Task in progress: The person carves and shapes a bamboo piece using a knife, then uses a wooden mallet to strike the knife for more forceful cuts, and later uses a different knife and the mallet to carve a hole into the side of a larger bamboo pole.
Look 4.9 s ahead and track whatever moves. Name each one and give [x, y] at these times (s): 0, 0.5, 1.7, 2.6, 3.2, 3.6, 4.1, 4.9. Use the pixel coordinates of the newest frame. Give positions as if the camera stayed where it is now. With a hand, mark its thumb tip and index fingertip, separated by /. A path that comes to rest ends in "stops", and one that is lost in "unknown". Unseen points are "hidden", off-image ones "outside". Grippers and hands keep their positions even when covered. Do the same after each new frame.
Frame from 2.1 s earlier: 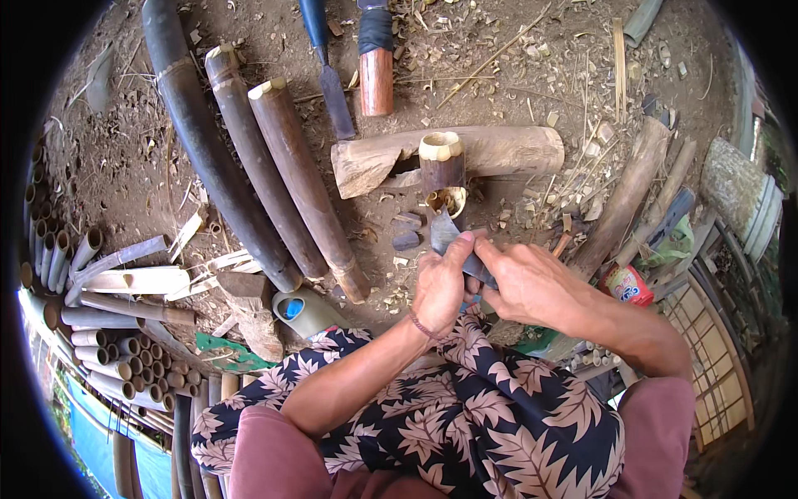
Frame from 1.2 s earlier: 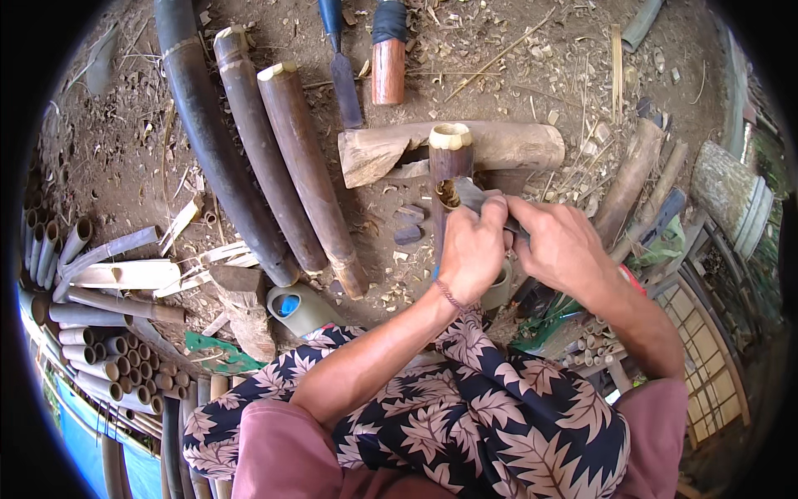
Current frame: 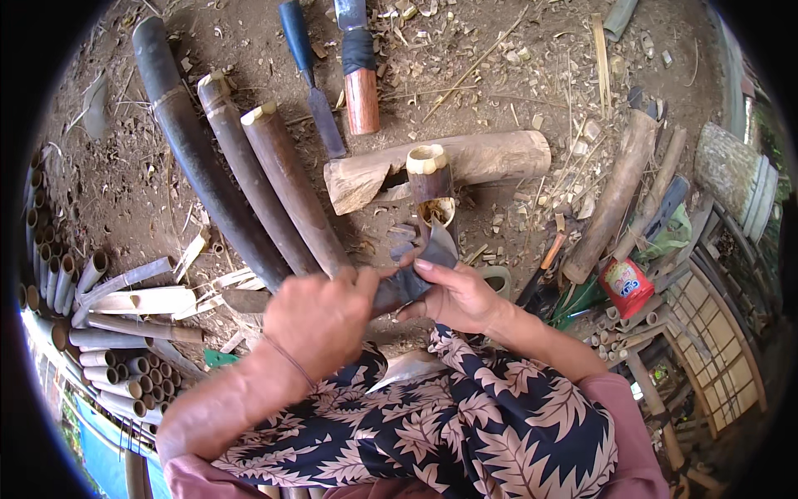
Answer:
curved carving knife with dark handle: [399, 287] [415, 287] [461, 266] [533, 204] [554, 194] [550, 247] [481, 293] [472, 302]
left hand: [355, 315]/[355, 291] [369, 308]/[368, 290] [464, 323]/[447, 294] [457, 232]/[421, 203] [458, 215]/[434, 200] [453, 220]/[440, 195] [456, 218]/[445, 201] [443, 227]/[441, 199]
right hand: [426, 260]/[401, 258] [432, 274]/[413, 271] [452, 248]/[451, 260] [498, 214]/[507, 194] [528, 188]/[532, 184] [513, 247]/[525, 237] [471, 310]/[468, 300] [467, 319]/[460, 309]

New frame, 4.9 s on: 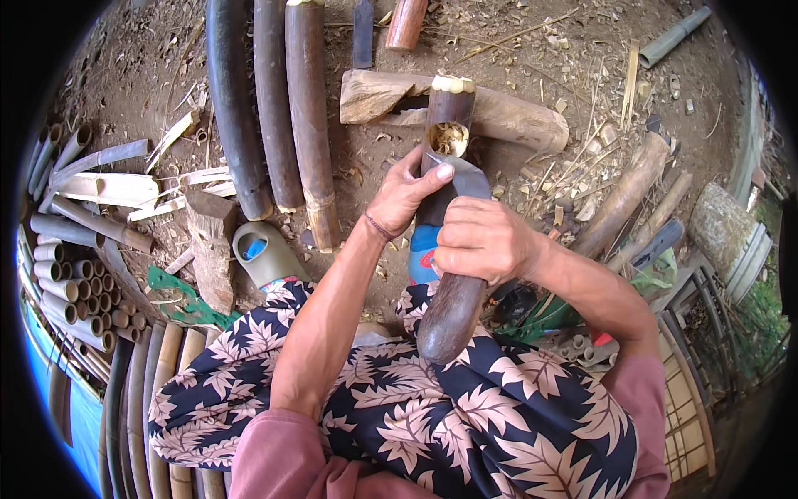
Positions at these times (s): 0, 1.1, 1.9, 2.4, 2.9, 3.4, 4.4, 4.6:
curved carving knife with dark handle: [464, 249] [513, 72] [580, 60] [580, 60] hidden hidden [603, 205] [512, 236]
brown bamboo tube with a trimmed pale end: [309, 122] [309, 122] [317, 105] [610, 134] [540, 223] [536, 182] [457, 329] [469, 324]
left hand: [448, 167]/[449, 150] [465, 145]/[445, 169] [352, 116]/[335, 82] [585, 215]/[609, 137] [545, 277]/[607, 199] [502, 242]/[557, 197] [514, 364]/[565, 321] [528, 364]/[570, 319]
right hand: [453, 272]/[449, 254] [466, 74]/[474, 78] [584, 121]/[611, 88] [679, 331]/[740, 299] unknown

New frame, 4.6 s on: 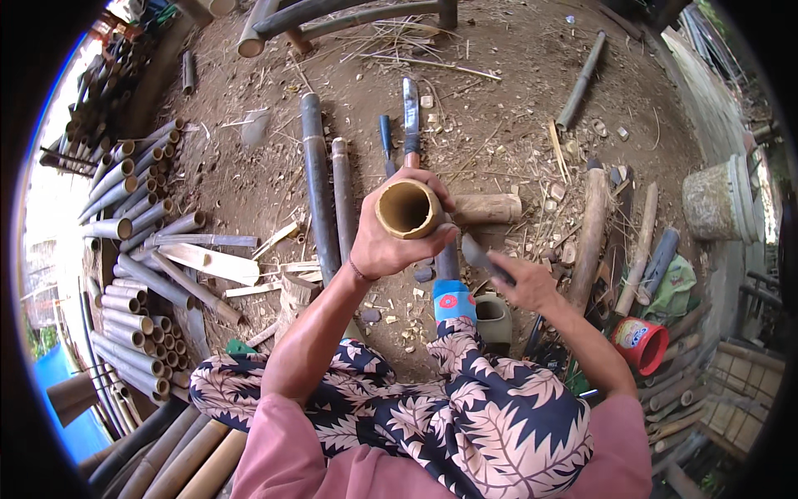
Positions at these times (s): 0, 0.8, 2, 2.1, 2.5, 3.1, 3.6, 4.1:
curved carving knife with dark handle: [494, 267] [477, 260] [526, 228] stops
dark bamboo pole with a round side hole: [446, 251] [446, 251] [446, 251] [446, 251] [438, 235] [442, 206] stops
brown bamboo tube with a trimmed pale end: [415, 215] [421, 217] [340, 169] [343, 176] [358, 175] stops
blue-handled chisel: [388, 147] [388, 147] [388, 147] [388, 147] [388, 147] [388, 147] [388, 147] [360, 137]
thick wooden club mallet: [591, 240] [591, 240] [591, 240] [591, 240] [591, 240] [591, 240] [591, 242] [579, 254]
left hand: [450, 233]/[442, 196] [450, 236]/[428, 197] [354, 130]/[322, 114] [347, 143]/[319, 124] [434, 263]/[429, 266] [453, 262]/[439, 250] [405, 185]/[395, 193] [364, 134]/[361, 130]
right hand: [501, 278]/[496, 250] [476, 233]/[466, 230] [499, 280]/[513, 256] [487, 332]/[494, 313] [453, 308]/[456, 295] [519, 369]/[521, 358] [581, 285]/[609, 276] [566, 307]/[594, 290]

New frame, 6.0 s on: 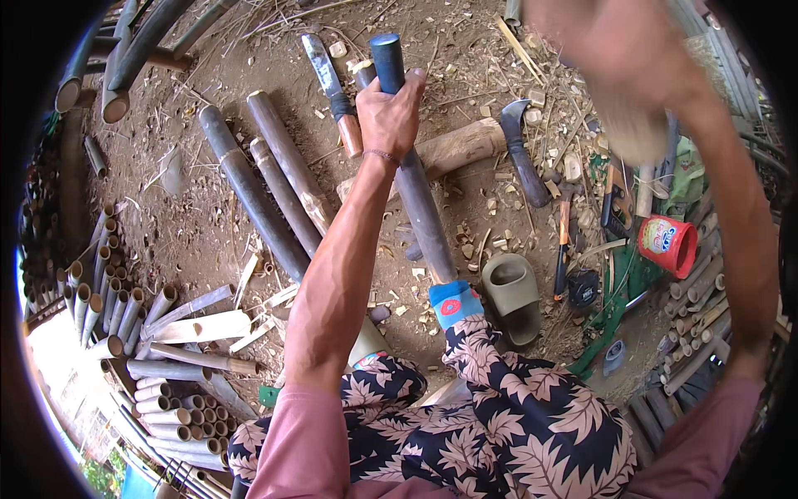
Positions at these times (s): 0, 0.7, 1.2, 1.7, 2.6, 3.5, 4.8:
blue-handled chisel: [391, 94] [436, 247] [455, 244] [459, 216] [349, 119] [362, 106] [375, 145]
thick wooden club mallet: hidden [522, 260] [621, 257] [658, 339] [664, 236] hidden [699, 141]
left hand: [422, 72]/[415, 95] [470, 249]/[453, 243] [480, 256]/[468, 248] [478, 233]/[474, 216] [381, 89]/[375, 108] [391, 89]/[392, 113] [406, 117]/[400, 142]

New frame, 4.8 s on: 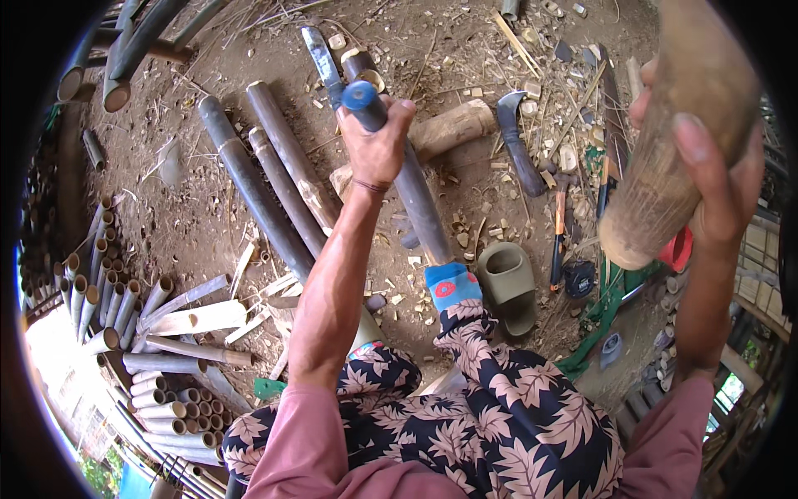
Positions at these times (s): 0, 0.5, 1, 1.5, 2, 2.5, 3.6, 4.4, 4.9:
blue-handled chisel: [375, 127] [402, 126] [347, 125] [356, 117] [372, 110] [395, 137] [403, 190] [409, 151] [481, 292]
thick wooden club mallet: [686, 112] [433, 87] [635, 110] [632, 105] [610, 91] [513, 103] [612, 197] [577, 84] [642, 259]
left hand: [405, 102]/[399, 126] [418, 104]/[415, 109] [392, 98]/[384, 126] [383, 86]/[378, 114] [400, 85]/[394, 108] [417, 106]/[412, 126] [429, 163]/[426, 188] [430, 140]/[428, 158] [505, 295]/[491, 294]
right hand: [670, 129]/[663, 53] [531, 191]/[527, 83] [616, 174]/[637, 88] [614, 153]/[623, 72] [532, 99]/outside [528, 169]/[534, 65] [603, 253]/[617, 179] [538, 109]/[528, 3] [610, 325]/[633, 265]

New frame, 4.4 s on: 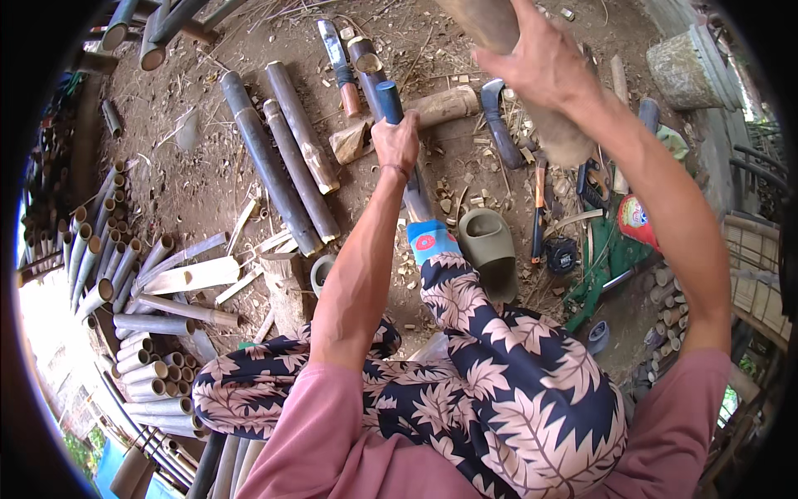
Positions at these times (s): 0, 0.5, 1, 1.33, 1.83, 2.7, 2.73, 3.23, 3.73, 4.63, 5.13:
blue-handled chisel: [394, 122] [452, 243] [450, 243] [453, 243] [456, 233] [420, 215] [433, 220] [362, 145] [369, 152] [377, 154] [344, 135]
thick wooden club mallet: [511, 44] [602, 200] [612, 272] [608, 272] [641, 318] [483, 279] [505, 278] [612, 261] [604, 180] [373, 76] [581, 161]
left hand: [412, 113]/[410, 129] [475, 247]/[462, 245] [471, 251]/[463, 248] [470, 254]/[464, 246] [472, 245]/[468, 235] [463, 240]/[467, 223] [463, 241]/[467, 224] [388, 128]/[389, 143] [392, 134]/[385, 153] [403, 141]/[398, 155] [382, 126]/[382, 139]
right hand: [483, 66]/outside [578, 265]/[597, 212] [571, 332]/[588, 299] [564, 335]/[580, 302] [560, 365]/[585, 314] [499, 345]/[508, 315] [502, 352]/[512, 318] [535, 323]/[543, 286] [562, 269]/[559, 227] [443, 131]/[423, 44] [571, 216]/[594, 160]

